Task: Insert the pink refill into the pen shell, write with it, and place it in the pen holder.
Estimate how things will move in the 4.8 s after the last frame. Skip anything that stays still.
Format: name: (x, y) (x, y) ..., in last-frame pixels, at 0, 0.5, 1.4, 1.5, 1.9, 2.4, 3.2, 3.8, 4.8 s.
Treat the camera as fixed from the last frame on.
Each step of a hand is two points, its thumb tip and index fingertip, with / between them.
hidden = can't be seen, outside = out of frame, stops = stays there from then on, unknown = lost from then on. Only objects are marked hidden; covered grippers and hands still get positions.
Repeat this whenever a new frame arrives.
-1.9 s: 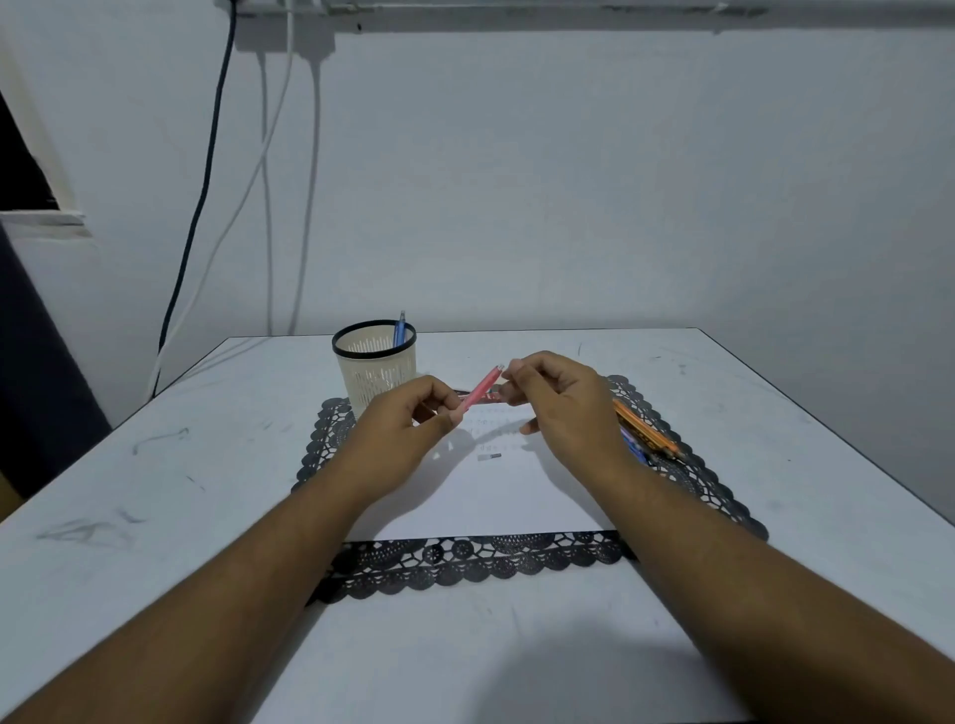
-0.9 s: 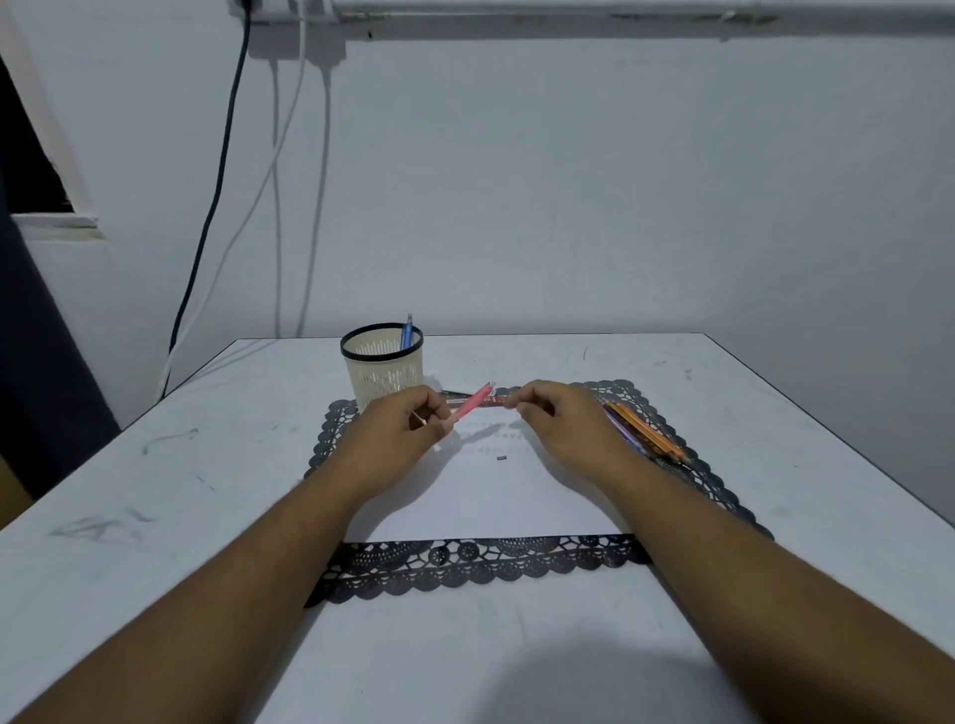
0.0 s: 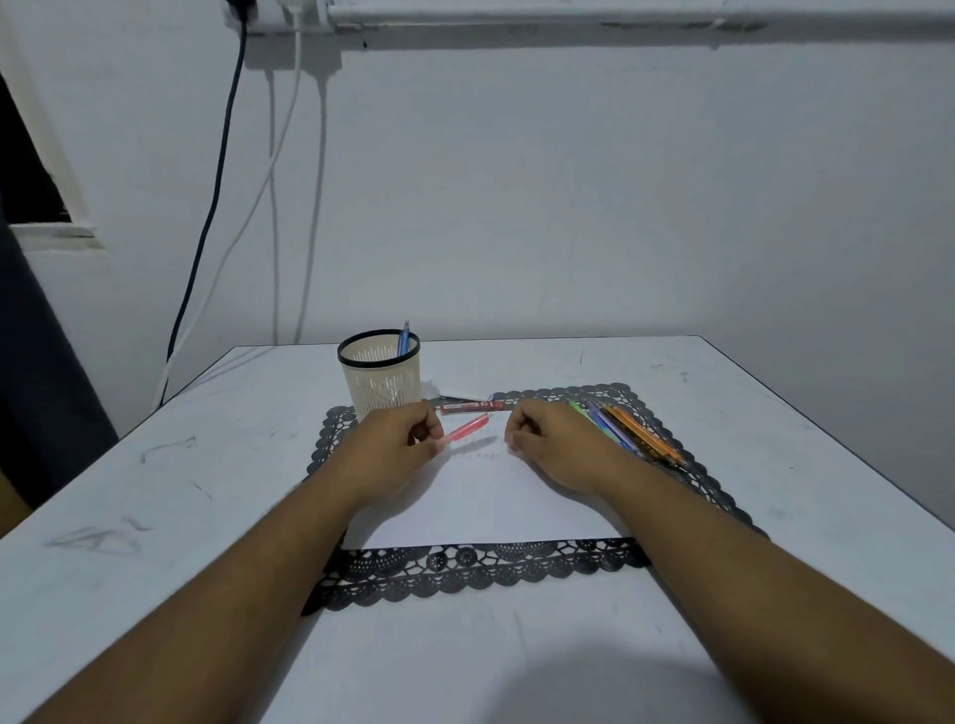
small grey pen clicker: (503, 434) (505, 419) hidden hidden hidden (502, 409) stops
right hand: (514, 437)/(510, 446) (514, 429)/(508, 423) (512, 429)/(510, 425) (512, 430)/(511, 427) (507, 429)/(509, 421) (518, 408)/(523, 409) (530, 410)/(514, 415) (516, 409)/(515, 413) (513, 405)/(510, 413)

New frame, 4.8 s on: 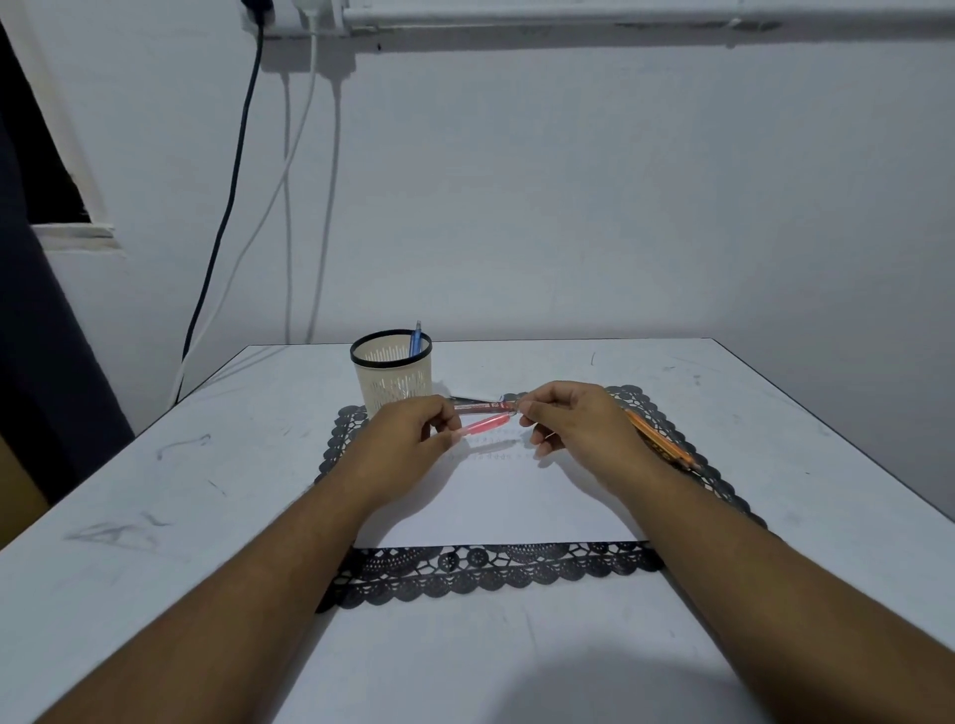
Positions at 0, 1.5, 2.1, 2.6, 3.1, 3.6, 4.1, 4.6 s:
pink click pen: (469, 430) (542, 394) (550, 398) (554, 395) (548, 389) stops
small grey pen clicker: (513, 415) (576, 339) (590, 354) stops
left hand: (459, 430)/(458, 437) (502, 448)/(501, 455) (502, 447)/(502, 455) (501, 444)/(502, 454) (494, 435)/(493, 444) (499, 440)/(496, 447) (499, 442)/(496, 448) (493, 436)/(492, 442)
right hand: (525, 406)/(521, 414) (578, 338)/(558, 370) (586, 352)/(581, 387) (590, 350)/(586, 388) (587, 339)/(564, 368) (589, 349)/(581, 381) (587, 351)/(583, 385) (588, 345)/(571, 371)

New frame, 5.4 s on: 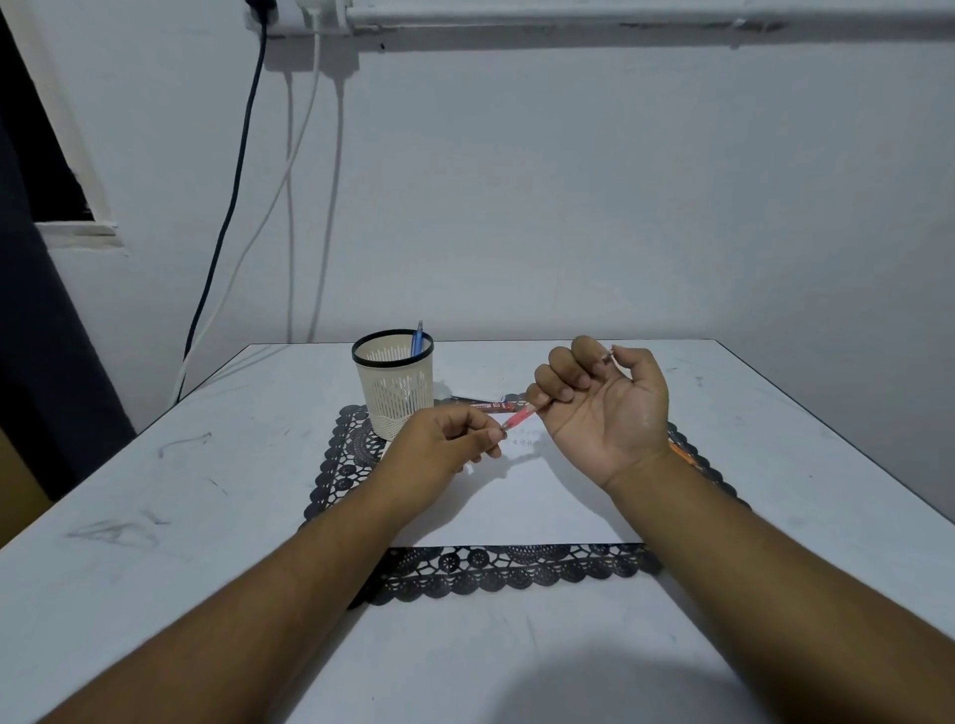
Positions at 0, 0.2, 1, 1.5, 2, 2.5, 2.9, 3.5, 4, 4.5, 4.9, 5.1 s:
right hand: (601, 353)/(602, 376) (600, 353)/(600, 374) (598, 355)/(601, 377) (600, 358)/(602, 380) (599, 358)/(601, 381) (601, 358)/(602, 382) (601, 356)/(602, 380) (598, 355)/(602, 379) (599, 355)/(603, 379) (600, 349)/(583, 364) (594, 348)/(582, 376) (593, 350)/(588, 378)

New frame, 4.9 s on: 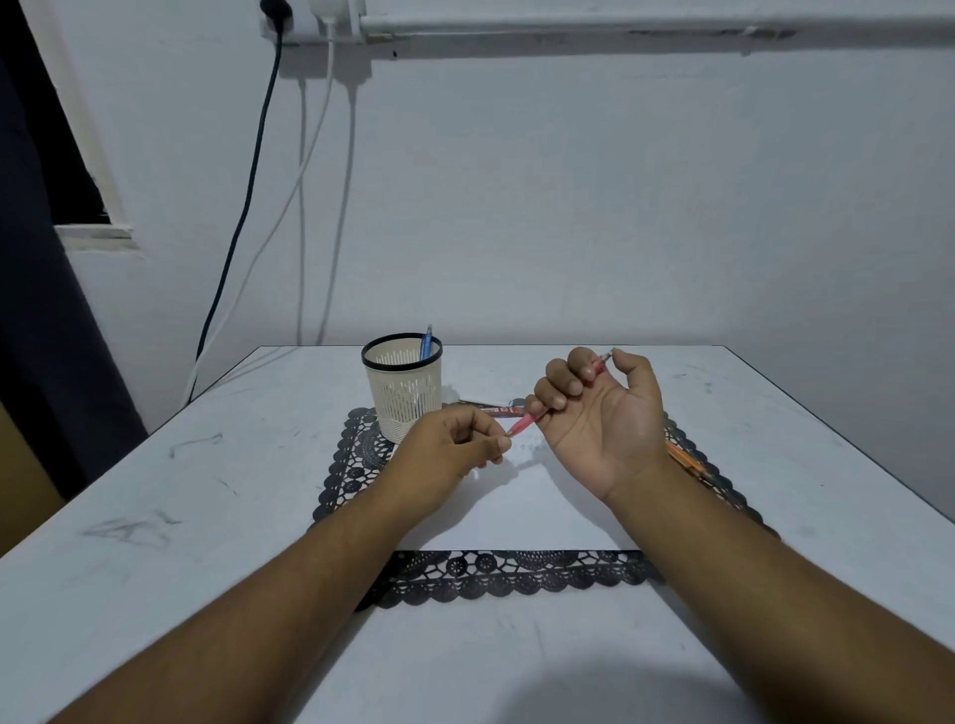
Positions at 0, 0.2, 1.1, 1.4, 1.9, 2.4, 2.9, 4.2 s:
pink click pen: (560, 396) (561, 396) (565, 397) (564, 398) (564, 397) (565, 399) (566, 395) (661, 359)
small grey pen clicker: (607, 357) (609, 358) (614, 358) (612, 361) (611, 358) (610, 363) (617, 356) (722, 340)
left hand: (505, 443)/(501, 447) (508, 445)/(503, 448) (506, 443)/(505, 446) (505, 443)/(505, 450) (508, 444)/(505, 452) (508, 444)/(506, 453) (507, 442)/(509, 449) (477, 420)/(485, 422)
right hand: (604, 354)/(592, 382) (603, 356)/(597, 384) (608, 358)/(605, 385) (609, 358)/(604, 386) (607, 356)/(603, 386) (605, 360)/(605, 388) (614, 351)/(603, 384) (616, 356)/(614, 360)

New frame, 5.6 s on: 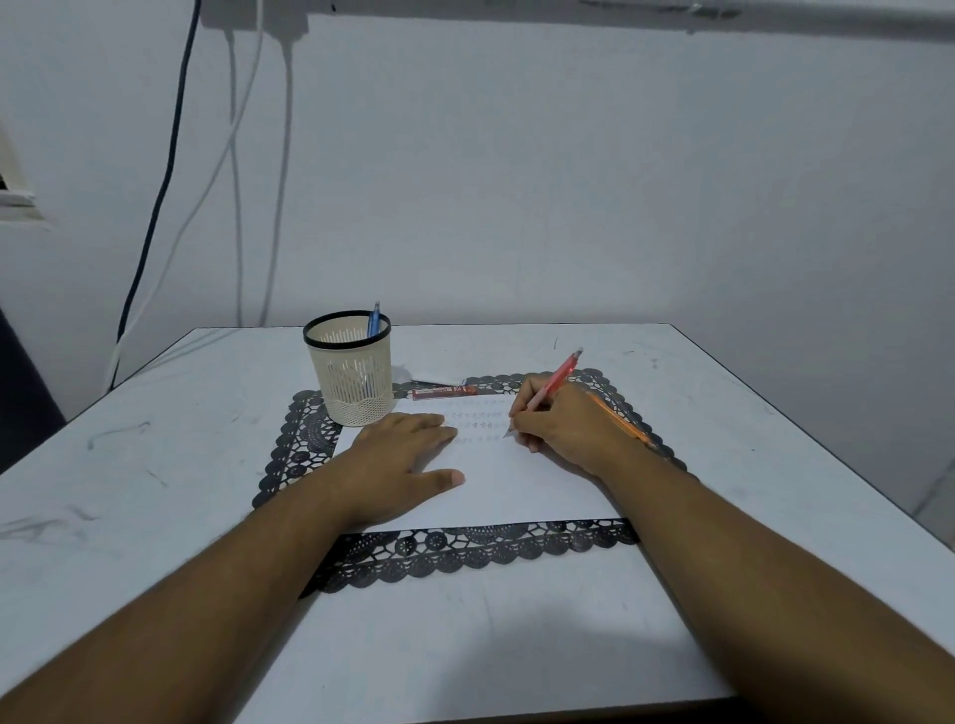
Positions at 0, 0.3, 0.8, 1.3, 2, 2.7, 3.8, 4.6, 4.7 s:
pink click pen: (546, 390) (547, 391) (542, 394) (550, 392) (552, 389) (555, 389) (561, 388) (564, 389) (583, 373)
small grey pen clicker: (579, 351) (579, 351) (575, 352) (583, 349) (584, 346) (588, 345) (591, 343) (597, 343) (628, 338)
right hand: (517, 424)/(519, 422) (515, 423)/(524, 424) (514, 424)/(520, 424) (521, 419)/(532, 421) (524, 418)/(535, 421) (528, 417)/(537, 419) (534, 417)/(549, 420) (538, 421)/(551, 419) (554, 400)/(561, 400)

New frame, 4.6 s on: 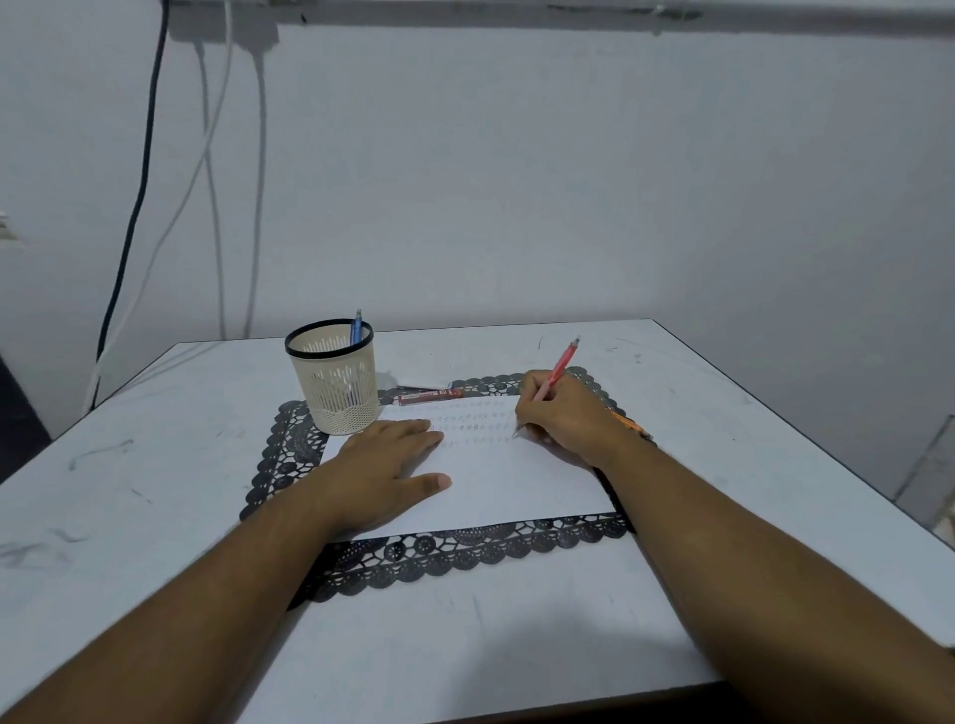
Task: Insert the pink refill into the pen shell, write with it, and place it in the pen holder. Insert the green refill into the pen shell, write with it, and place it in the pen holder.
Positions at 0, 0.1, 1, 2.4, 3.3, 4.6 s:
pink click pen: (546, 387) (565, 370) (485, 320) (340, 358) stops
small grey pen clicker: (576, 340) (606, 334) (522, 285) (335, 312) stops
green pen: hidden (524, 393) hidden hidden hidden (442, 447)
left hand: (445, 475)/(438, 428) (444, 474)/(440, 427) (357, 378)/(270, 322) (337, 366)/(258, 304) (423, 440)/(397, 464) (414, 443)/(418, 444)
right hand: (522, 420)/(534, 417) (537, 399)/(544, 398) (476, 305)/(462, 324) (387, 307)/(380, 313) (486, 392)/(500, 403) (481, 441)/(476, 442)

